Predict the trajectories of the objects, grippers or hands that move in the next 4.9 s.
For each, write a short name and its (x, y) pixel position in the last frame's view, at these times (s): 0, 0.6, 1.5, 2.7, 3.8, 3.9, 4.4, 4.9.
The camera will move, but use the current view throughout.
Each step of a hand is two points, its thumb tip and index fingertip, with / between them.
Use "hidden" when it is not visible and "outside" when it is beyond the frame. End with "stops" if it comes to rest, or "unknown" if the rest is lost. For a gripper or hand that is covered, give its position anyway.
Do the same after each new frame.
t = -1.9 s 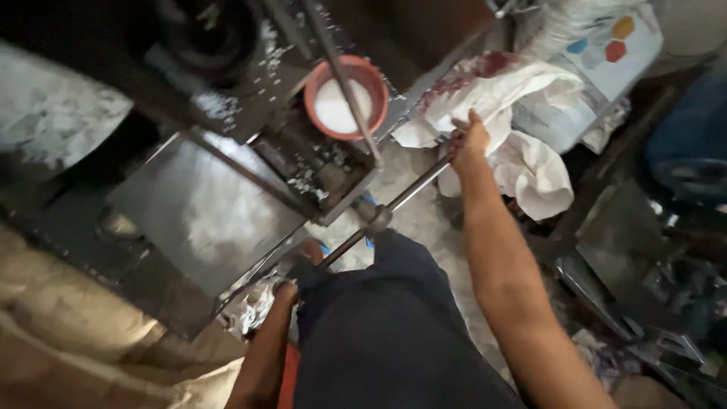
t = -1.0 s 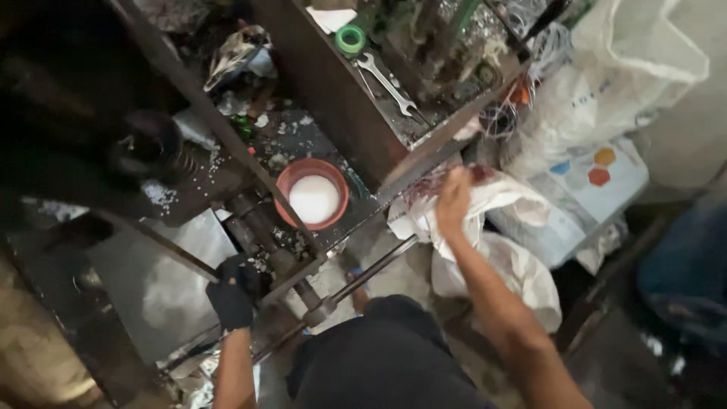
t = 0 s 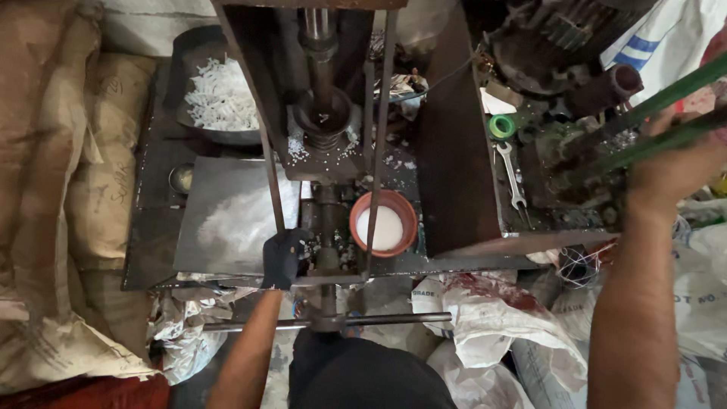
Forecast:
steel vise crossbar handle: (328, 323) (328, 323) (328, 323) (334, 332) (332, 329) (345, 334) (351, 334) (351, 334)
green press lever: (659, 141) (652, 156) (663, 139) hidden hidden hidden hidden hidden
left hand: (298, 230)/(306, 235) (300, 233)/(305, 241) (296, 232)/(303, 238) (254, 335)/(249, 329) (270, 301)/(277, 303) (255, 270)/(263, 267) (257, 246)/(261, 248) (311, 203)/(307, 186)
right hand: (667, 118)/(662, 140) (676, 124)/(670, 149) (644, 145)/(657, 157) (463, 311)/(447, 312) (192, 335)/(194, 331) (202, 324)/(212, 322) (304, 240)/(299, 249) (350, 201)/(348, 199)

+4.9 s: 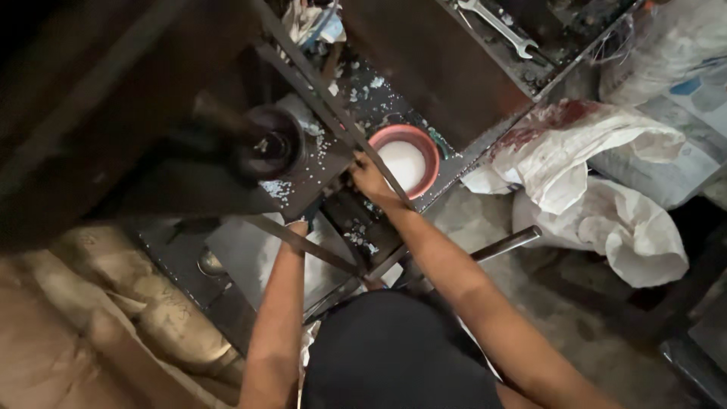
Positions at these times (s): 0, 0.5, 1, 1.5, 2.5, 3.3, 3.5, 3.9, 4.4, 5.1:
steel mold block: hidden (286, 233) (271, 255) (267, 263) (283, 264) (267, 264) (267, 264) (269, 254) (257, 273) (268, 265)
left hand: (316, 190)/(300, 178) (301, 234)/(271, 221) (281, 269)/(249, 261) (276, 273)/(242, 270) (295, 322)/(280, 300) (309, 208)/(303, 199) (309, 189)/(310, 185) (282, 239)/(276, 225) (267, 275)/(251, 253) (296, 282)/(263, 237)
right hand: (349, 162)/(345, 162) (341, 172)/(339, 166) (335, 173)/(336, 164) (381, 147)/(386, 157) (294, 295)/(295, 250) (356, 232)/(368, 240) (359, 229)/(372, 234) (358, 225)/(364, 226) (357, 225)/(363, 223) (356, 229)/(371, 238)

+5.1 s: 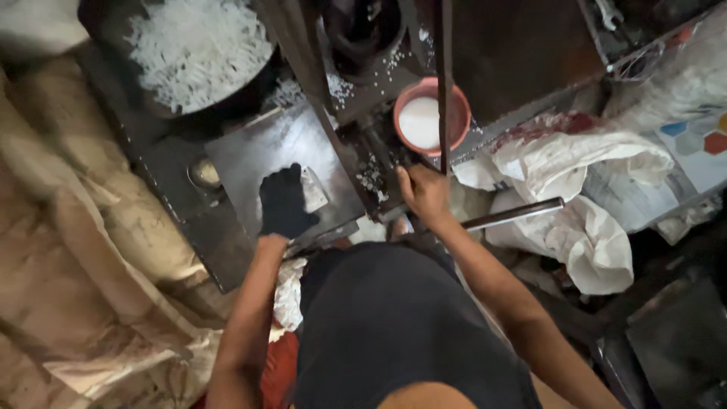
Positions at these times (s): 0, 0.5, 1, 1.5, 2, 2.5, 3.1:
steel mold block: (304, 190) (317, 185) (281, 206) (278, 202) (279, 201) (274, 205) (264, 201)
white molded plastic piece: hidden hidden hidden hidden (313, 210) (241, 135) hidden
left hand: (322, 216)/(298, 162) (329, 198)/(316, 165) (267, 189)/(261, 178) (262, 188)/(264, 188) (252, 195)/(254, 189) (294, 231)/(251, 207) (287, 214)/(266, 213)
right hand: (398, 171)/(409, 183) (399, 170)/(409, 180) (341, 220)/(340, 215) (304, 204)/(304, 209) (324, 213)/(323, 216) (255, 132)/(244, 125) (271, 188)/(259, 184)

